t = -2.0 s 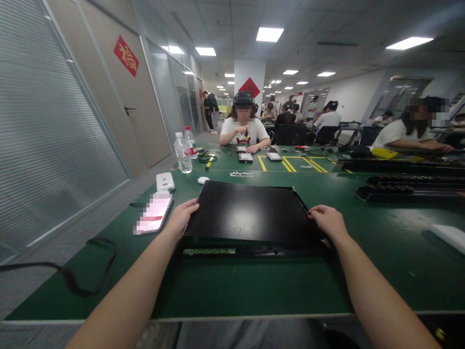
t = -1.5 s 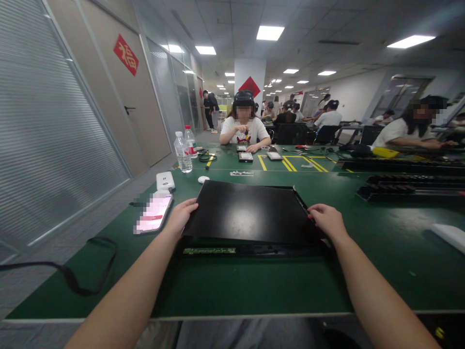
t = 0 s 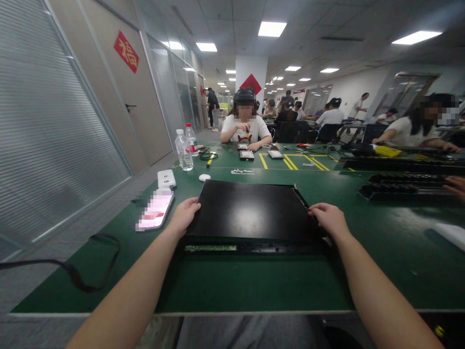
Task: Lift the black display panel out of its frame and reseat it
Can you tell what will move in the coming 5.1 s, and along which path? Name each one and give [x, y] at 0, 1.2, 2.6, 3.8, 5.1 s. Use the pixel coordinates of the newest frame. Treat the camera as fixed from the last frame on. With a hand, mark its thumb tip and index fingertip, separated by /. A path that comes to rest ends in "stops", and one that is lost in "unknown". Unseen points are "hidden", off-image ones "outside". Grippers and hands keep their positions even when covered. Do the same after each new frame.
left hand: [203, 205]/[205, 199] [203, 204]/[206, 197] [203, 212]/[203, 208] [197, 208]/[196, 202] [199, 242]/[212, 215]
right hand: [313, 211]/[308, 210] [314, 210]/[309, 211] [313, 209]/[311, 210] [318, 208]/[314, 207] [300, 217]/[293, 211]

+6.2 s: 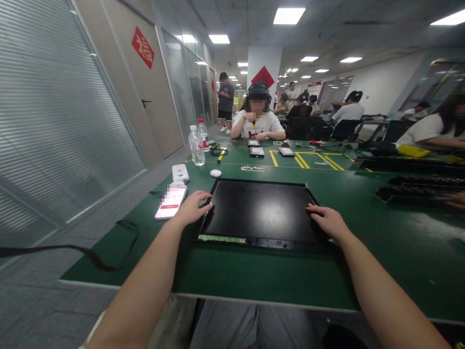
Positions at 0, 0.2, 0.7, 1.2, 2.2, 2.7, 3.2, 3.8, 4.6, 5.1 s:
left hand: [213, 205]/[214, 198] [211, 203]/[210, 193] [209, 207]/[211, 203] [208, 209]/[207, 204] [204, 207]/[209, 201] [211, 209]/[209, 202] [207, 209]/[209, 202] [202, 216]/[208, 209] [207, 203]/[209, 195] [209, 201]/[203, 194]
right hand: [311, 215]/[304, 210] [312, 215]/[303, 210] [315, 211]/[307, 209] [318, 211]/[315, 206] [318, 210]/[316, 204] [318, 209]/[316, 203] [321, 211]/[318, 206] [320, 213]/[317, 212] [321, 212]/[318, 213] [316, 213]/[314, 211]

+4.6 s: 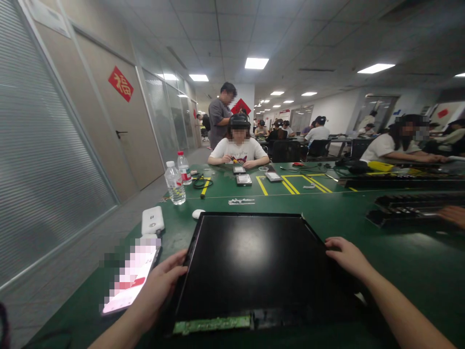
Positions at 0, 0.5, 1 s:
right hand: [327, 251]/[324, 251] [323, 252]/[319, 248] [324, 252]/[315, 246]

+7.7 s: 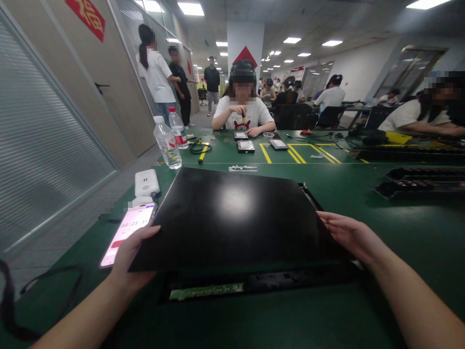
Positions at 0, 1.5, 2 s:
black display panel: [240, 219] [249, 224] [250, 225]
left hand: [167, 231]/[173, 213] [189, 230]/[190, 210] [189, 230]/[190, 211]
right hand: [326, 221]/[314, 214] [333, 214]/[335, 215] [333, 214]/[333, 217]

